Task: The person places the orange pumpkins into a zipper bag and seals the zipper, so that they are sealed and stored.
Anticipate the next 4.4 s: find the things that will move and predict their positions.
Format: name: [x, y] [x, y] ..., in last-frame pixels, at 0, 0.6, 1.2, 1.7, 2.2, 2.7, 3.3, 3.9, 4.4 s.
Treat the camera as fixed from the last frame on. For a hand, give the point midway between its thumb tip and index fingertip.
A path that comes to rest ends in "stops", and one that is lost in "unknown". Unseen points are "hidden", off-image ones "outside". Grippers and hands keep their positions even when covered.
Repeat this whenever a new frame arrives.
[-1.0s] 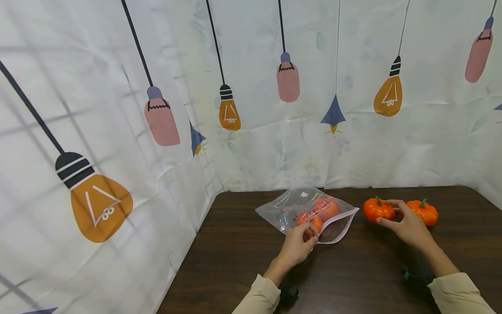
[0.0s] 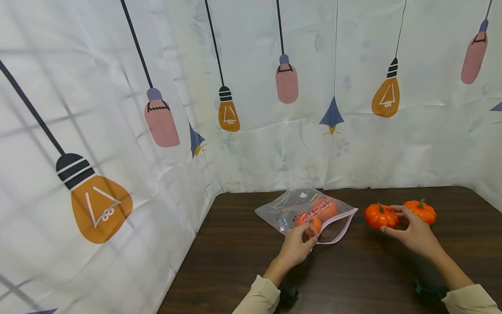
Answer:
small orange pumpkin: [381, 217] [382, 222] [379, 224] [369, 231] [358, 233] [347, 234] [339, 233] [333, 233] [331, 234]
right hand: [380, 219] [381, 225] [378, 227] [369, 233] [356, 236] [344, 236] [336, 234] [329, 235] [330, 237]

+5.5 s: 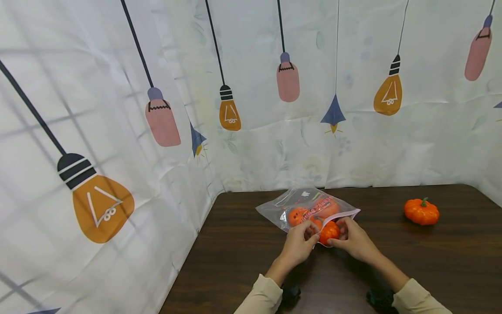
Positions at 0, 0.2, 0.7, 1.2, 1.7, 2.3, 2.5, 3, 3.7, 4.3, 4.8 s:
small orange pumpkin: [328, 232] [325, 231] [319, 228] [313, 226] [310, 224] stops
small orange pumpkin: [300, 218] [298, 217] [295, 216] [289, 214] stops
right hand: [327, 237] [326, 236] [323, 234] [319, 234] [319, 235] [333, 229] [342, 223] [369, 204] [409, 198] [427, 205] [424, 209]

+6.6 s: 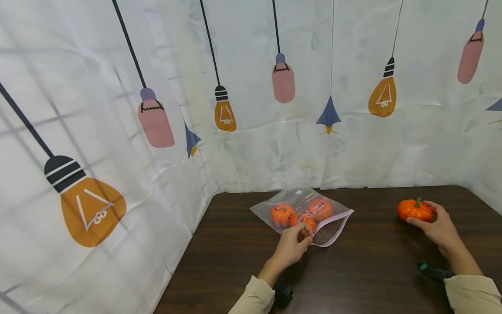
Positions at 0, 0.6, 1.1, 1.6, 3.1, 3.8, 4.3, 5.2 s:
small orange pumpkin: [414, 211] [407, 207] [401, 203] [390, 201] [360, 209] [354, 220] [347, 231] [335, 239]
right hand: [415, 210] [407, 207] [401, 202] [388, 201] [360, 209] [352, 221] [345, 231] [333, 237]

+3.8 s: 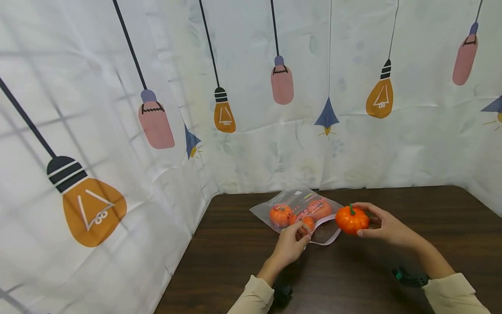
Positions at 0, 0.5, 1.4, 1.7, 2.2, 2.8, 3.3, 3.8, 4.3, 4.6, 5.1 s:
small orange pumpkin: [352, 220] [345, 230] [334, 239] [333, 237] [333, 230] [332, 228] [330, 226] [328, 223] [323, 219] [321, 216] [318, 213]
small orange pumpkin: [318, 208] [318, 208] [318, 208] [318, 208] [318, 208] [318, 208] [316, 207] [313, 204] [309, 202] [305, 200] [302, 199]
right hand: [351, 220] [344, 230] [332, 237] [331, 236] [331, 230] [332, 232] [334, 232] [331, 233] [326, 231] [323, 230] [320, 231]

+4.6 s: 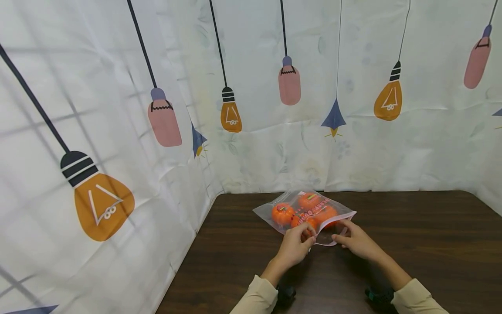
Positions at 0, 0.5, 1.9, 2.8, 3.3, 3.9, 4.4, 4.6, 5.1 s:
small orange pumpkin: [304, 224] [304, 224] [304, 224] [313, 226] stops
small orange pumpkin: [283, 214] [283, 214] [283, 214] [288, 221] stops
left hand: [310, 241] [310, 241] [312, 242] [327, 254] [325, 256] [322, 253] [326, 249] [324, 246] [323, 244]
right hand: [328, 232] [324, 233] [333, 221] [339, 220] [344, 219] [344, 228] [338, 243] [337, 247] [334, 243]

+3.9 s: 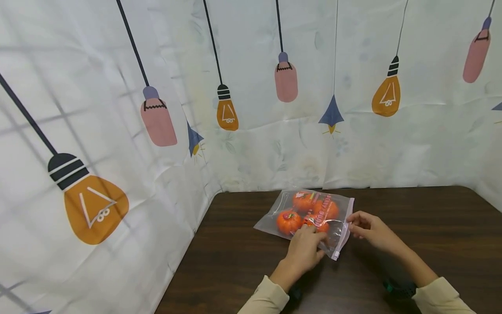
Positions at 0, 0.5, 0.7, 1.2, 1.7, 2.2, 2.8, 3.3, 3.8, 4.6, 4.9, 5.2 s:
left hand: [321, 252] [324, 248] [323, 244] [321, 243] [325, 242] [324, 242] [322, 238] [320, 237] [322, 240] [324, 244] stops
right hand: [343, 227] [337, 242] [336, 245] [332, 242] [328, 242] [327, 241] [329, 239] [336, 236] [336, 236] [338, 235] [340, 232] [343, 231]

